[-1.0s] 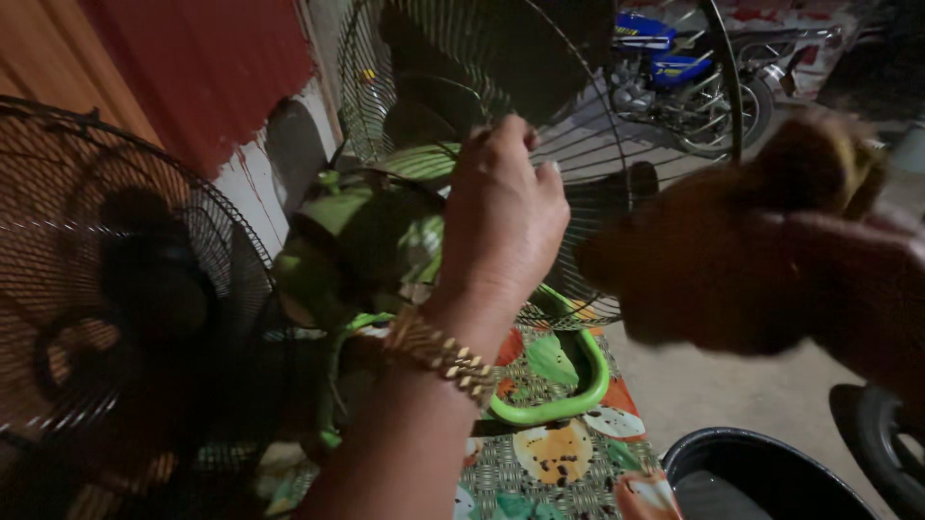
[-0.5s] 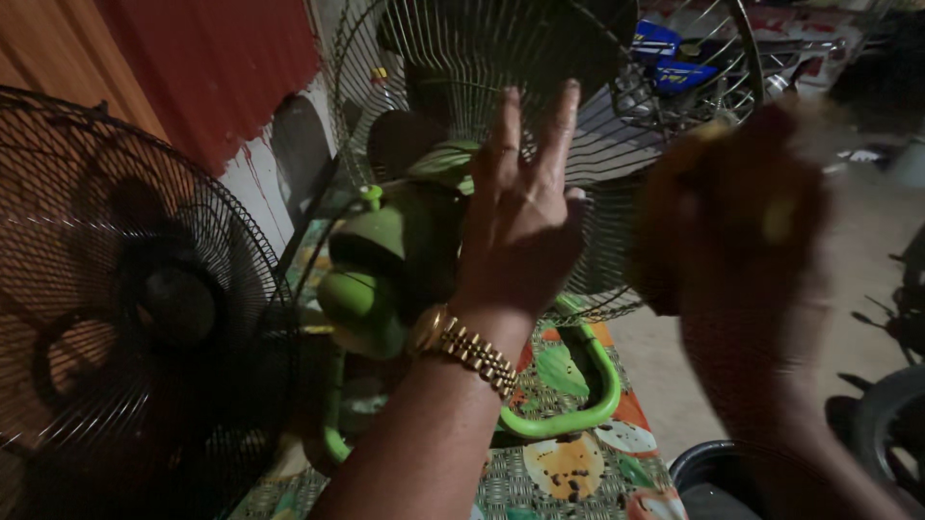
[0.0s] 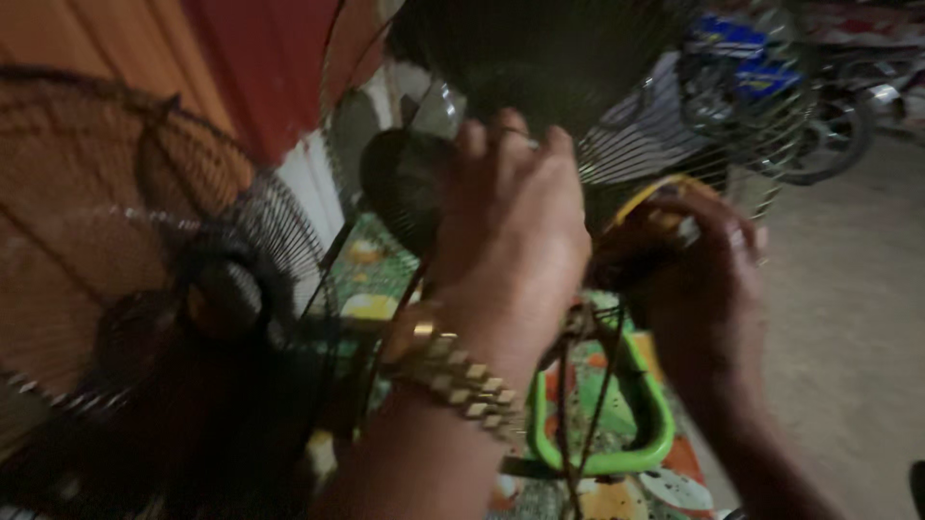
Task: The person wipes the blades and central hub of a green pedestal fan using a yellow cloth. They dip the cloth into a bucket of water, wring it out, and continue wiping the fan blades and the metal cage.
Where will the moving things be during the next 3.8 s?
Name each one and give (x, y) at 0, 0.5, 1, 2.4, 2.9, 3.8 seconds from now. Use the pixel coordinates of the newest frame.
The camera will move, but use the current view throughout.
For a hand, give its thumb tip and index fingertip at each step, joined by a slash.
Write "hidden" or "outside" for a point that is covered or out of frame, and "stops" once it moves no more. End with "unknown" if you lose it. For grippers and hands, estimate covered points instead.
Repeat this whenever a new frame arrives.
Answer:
green electric fan: (535, 188) (476, 219) (479, 243) (460, 253) (466, 262) (465, 250)
yellow cloth: (658, 231) (537, 250) (577, 302) (562, 267) (557, 239) (651, 285)
left hand: (559, 210)/(544, 144) (485, 266)/(491, 236) (471, 204)/(446, 179) (450, 249)/(459, 232) (467, 219)/(454, 251) (428, 214)/(446, 203)
right hand: (655, 275)/(668, 216) (535, 267)/(542, 190) (576, 339)/(577, 273) (559, 263)/(555, 234) (570, 225)/(556, 219) (701, 261)/(662, 234)

